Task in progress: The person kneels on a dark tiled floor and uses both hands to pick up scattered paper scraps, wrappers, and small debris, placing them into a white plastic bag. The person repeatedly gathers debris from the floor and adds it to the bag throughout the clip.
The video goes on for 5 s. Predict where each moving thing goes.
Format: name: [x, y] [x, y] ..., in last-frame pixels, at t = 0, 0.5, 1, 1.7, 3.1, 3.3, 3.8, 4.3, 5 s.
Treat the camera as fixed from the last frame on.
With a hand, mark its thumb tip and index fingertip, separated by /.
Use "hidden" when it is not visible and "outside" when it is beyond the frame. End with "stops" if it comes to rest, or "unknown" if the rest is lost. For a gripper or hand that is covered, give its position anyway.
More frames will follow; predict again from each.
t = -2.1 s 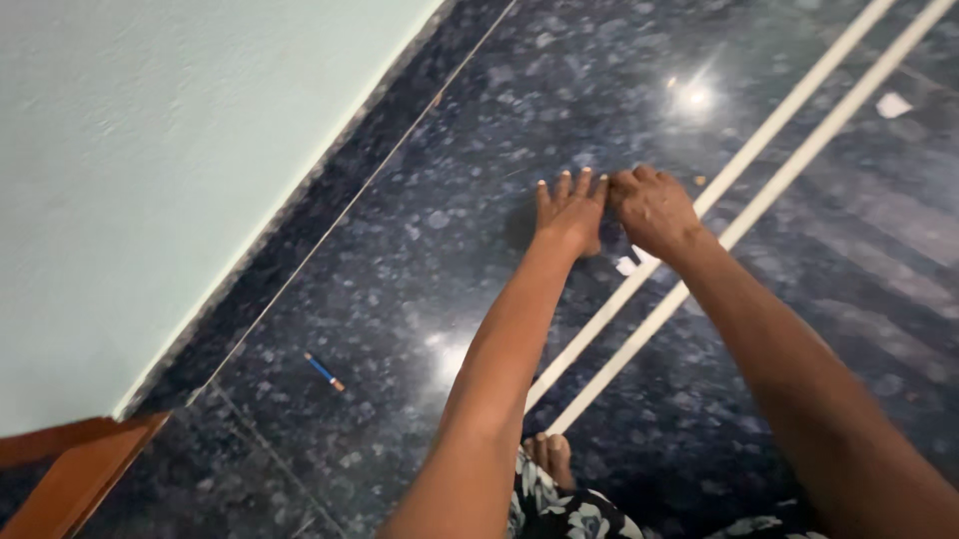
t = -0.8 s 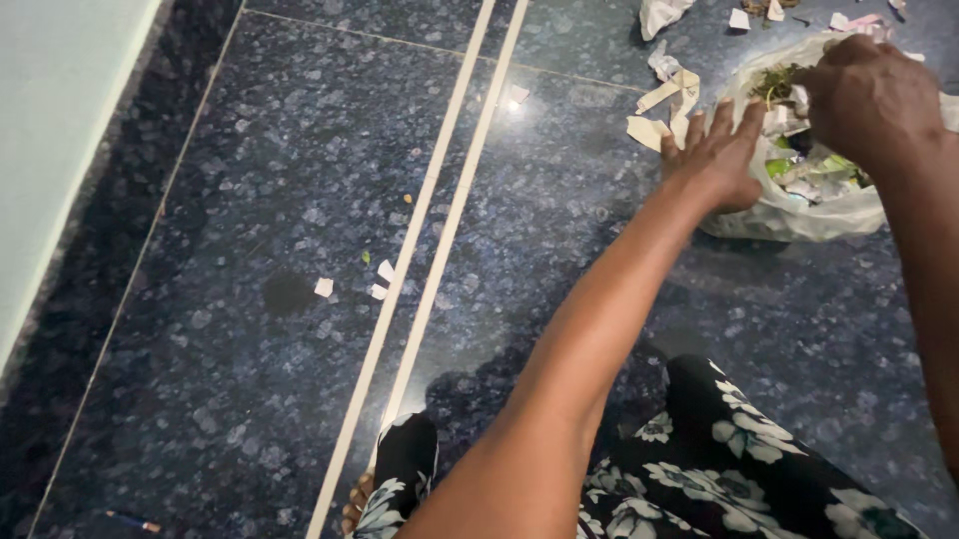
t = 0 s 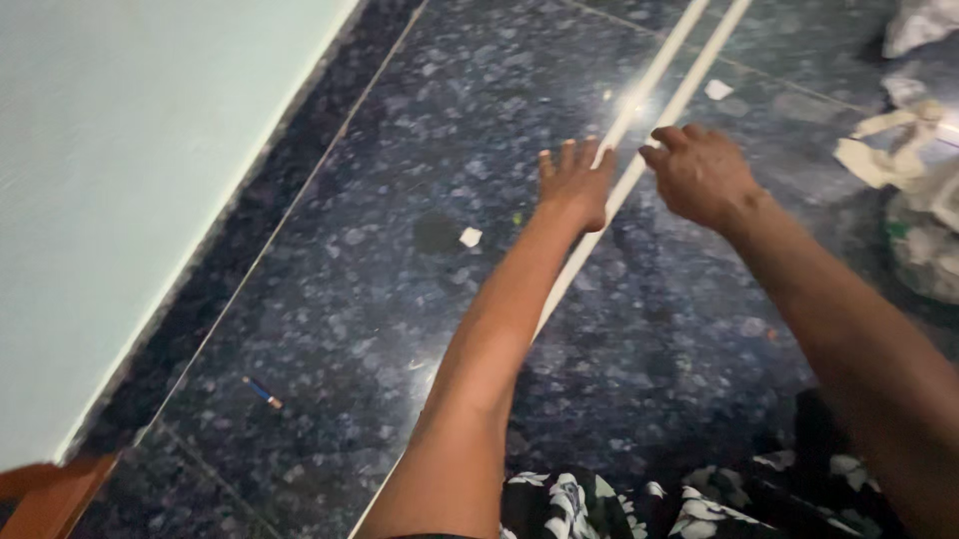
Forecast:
small square white paper scrap: [470, 237] [475, 226] [477, 217] [469, 220] outside hidden hidden hidden hidden
left hand: [597, 217]/[607, 149] [478, 260]/[484, 233] [475, 269]/[486, 226] [473, 267]/[478, 235] outside outside [823, 146]/[827, 99] [529, 207]/[536, 180] [535, 229]/[538, 226]
right hand: [662, 173]/[649, 155] [517, 256]/[501, 233] [509, 252]/[496, 233] [510, 250]/[494, 237] outside outside [838, 109]/[831, 98] [585, 192]/[574, 180] [554, 222]/[551, 218]

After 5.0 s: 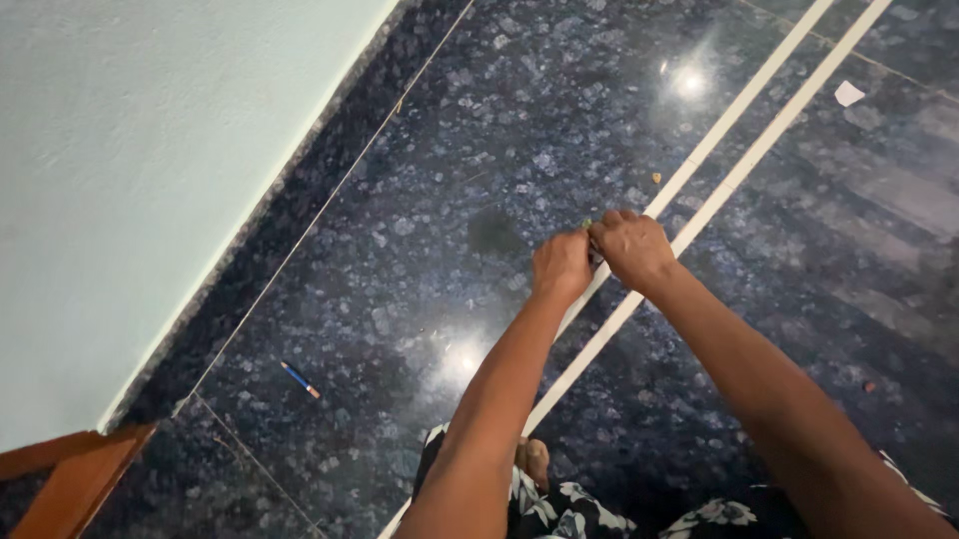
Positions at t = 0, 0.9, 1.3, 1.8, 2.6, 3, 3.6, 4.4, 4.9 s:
left hand: [582, 249]/[585, 246] [771, 145]/[760, 141] outside outside [619, 180]/[617, 141] [579, 212]/[584, 204] [597, 222]/[602, 215] outside outside
right hand: [605, 245]/[601, 239] [766, 144]/[762, 148] outside outside [715, 175]/[703, 160] [649, 191]/[638, 181] [651, 210]/[643, 199] outside outside

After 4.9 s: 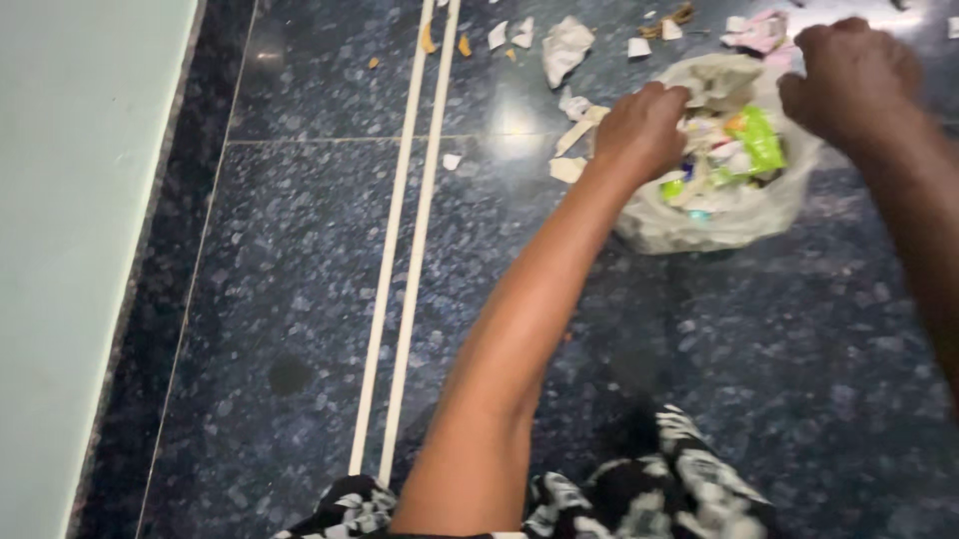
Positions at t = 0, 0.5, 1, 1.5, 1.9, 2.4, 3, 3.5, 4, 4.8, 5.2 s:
white plastic bag of rubbish: [716, 154] [705, 166] [838, 189] outside stops
left hand: [673, 127]/[688, 95] [721, 200]/[757, 119] [797, 226]/[843, 189] [885, 159]/[883, 156] outside [922, 370]/[944, 363] outside outside outside outside outside
right hand: [789, 87]/[807, 49] [842, 113]/[852, 100] outside outside outside [911, 369]/[911, 361] outside outside outside outside outside

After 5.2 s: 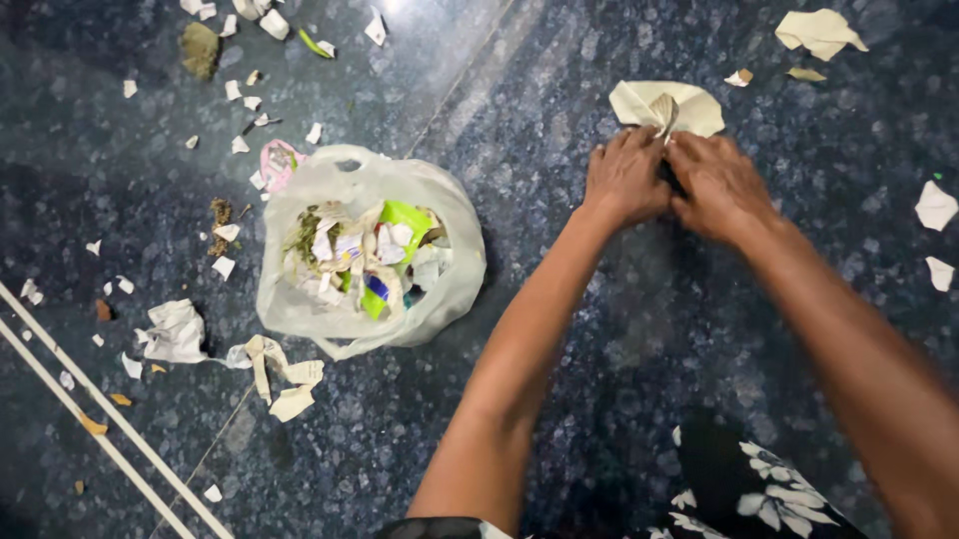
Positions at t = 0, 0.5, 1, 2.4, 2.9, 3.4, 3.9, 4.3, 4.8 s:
large cream paper sheet: [665, 111] [601, 8] [324, 226] [322, 292] stops
torn cream paper piece: [818, 31] [818, 31] [818, 31] [818, 31] [818, 31] [818, 31] [818, 31] [818, 31] [595, 190]
small olive leaf strip: [806, 73] [806, 73] [806, 73] [806, 73] [806, 73] [806, 73] [806, 73] [806, 73] [712, 130]
small white and brown scrap: [739, 78] [739, 78] [739, 78] [739, 78] [739, 78] [739, 78] [739, 78] [739, 78] [682, 126]
oblong white paper scrap: [935, 205] [935, 205] [935, 205] [935, 205] [935, 205] [935, 205] [768, 280] [779, 285] [779, 285]
pointed white paper scrap: [940, 273] [940, 273] [940, 273] [940, 273] [847, 267] [806, 265] [759, 249] [647, 231] [647, 231]
small beige paper scrap: [726, 215] [726, 215] [726, 215] [726, 215] [726, 215] [671, 261] [647, 240] [623, 219] [587, 186]
left hand: [664, 180]/[665, 136] [632, 70]/[631, 59] [352, 175]/[356, 184] [353, 119]/[347, 124] [680, 167]/[690, 147] [698, 350]/[719, 299] [678, 302]/[685, 242] [628, 260]/[636, 189] [630, 254]/[645, 180]
right hand: [676, 200]/[671, 144] [639, 75]/[647, 3] [388, 195]/[392, 183] [407, 159]/[396, 143] [718, 130]/[704, 109] [773, 301]/[812, 249] [705, 280]/[766, 243] [685, 220]/[716, 163] [656, 186]/[653, 162]

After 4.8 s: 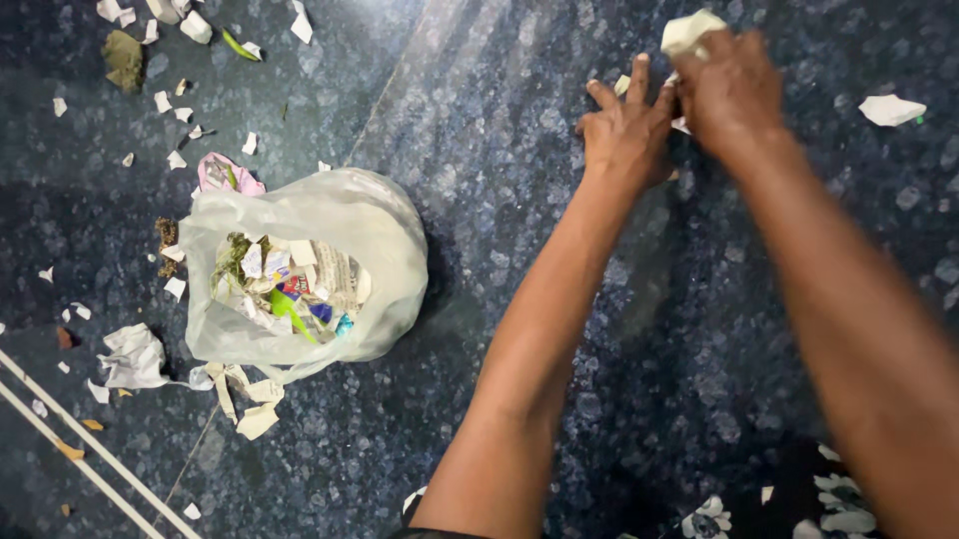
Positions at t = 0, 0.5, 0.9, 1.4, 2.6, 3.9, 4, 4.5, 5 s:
torn cream paper piece: [692, 31] [715, 58] outside [390, 289] hidden hidden hidden hidden hidden
small olive leaf strip: outside [714, 35] [735, 83] hidden hidden hidden hidden hidden hidden
small white and brown scrap: [704, 1] [690, 42] hidden hidden hidden hidden hidden hidden hidden
pointed white paper scrap: [680, 126] [680, 126] [680, 126] [680, 126] [680, 126] [723, 182] [726, 186] [732, 179] hidden
small beige paper scrap: [622, 85] [670, 118] [877, 262] stops
left hand: [663, 168]/[672, 79] [677, 139]/[664, 50] outside [441, 201]/[433, 185] [399, 64]/[393, 63] [737, 205]/[744, 183] [718, 216]/[729, 195] [720, 195]/[717, 183] [707, 156]/[703, 147]
right hand: [683, 86]/[677, 59] [701, 69]/[703, 62] outside [463, 196]/[456, 183] [467, 134]/[466, 128] [800, 133]/[790, 131] [782, 161]/[772, 152] [743, 193]/[743, 174] [720, 143]/[732, 137]

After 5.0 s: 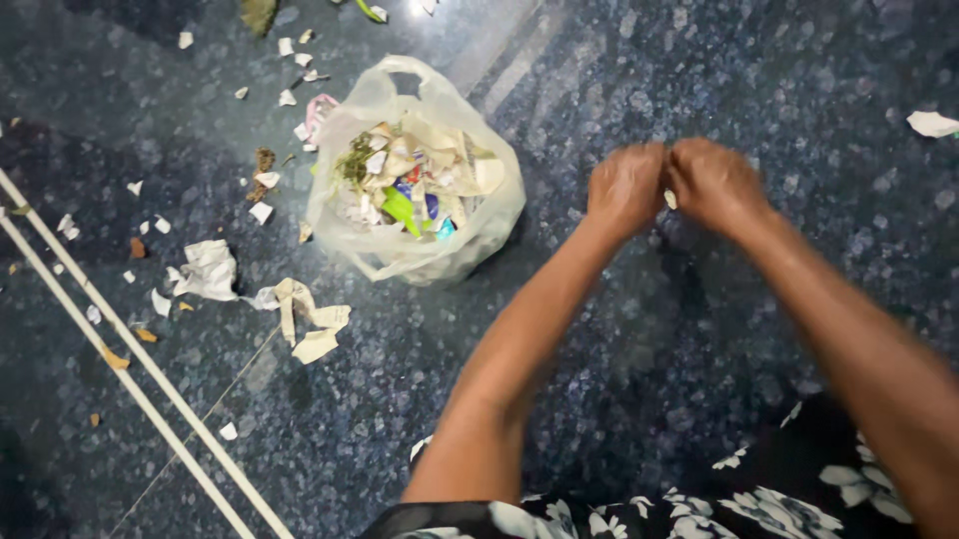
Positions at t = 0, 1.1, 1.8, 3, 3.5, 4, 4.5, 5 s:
white plastic bag of rubbish: [417, 175] [451, 144] [430, 157] [505, 201] [472, 248] [450, 253] stops
left hand: [657, 173]/[656, 167] [517, 108]/[516, 85] [545, 87]/[513, 72] [549, 237]/[538, 147] [517, 232]/[502, 186] [488, 211]/[473, 169] [507, 227]/[511, 210] [519, 203]/[520, 190]
right hand: [669, 168]/[680, 167] [610, 94]/[614, 85] [686, 182]/[696, 182] [565, 227]/[551, 170] [538, 251]/[525, 210] [637, 376]/[646, 346] [678, 375]/[683, 368] [613, 282]/[614, 278]

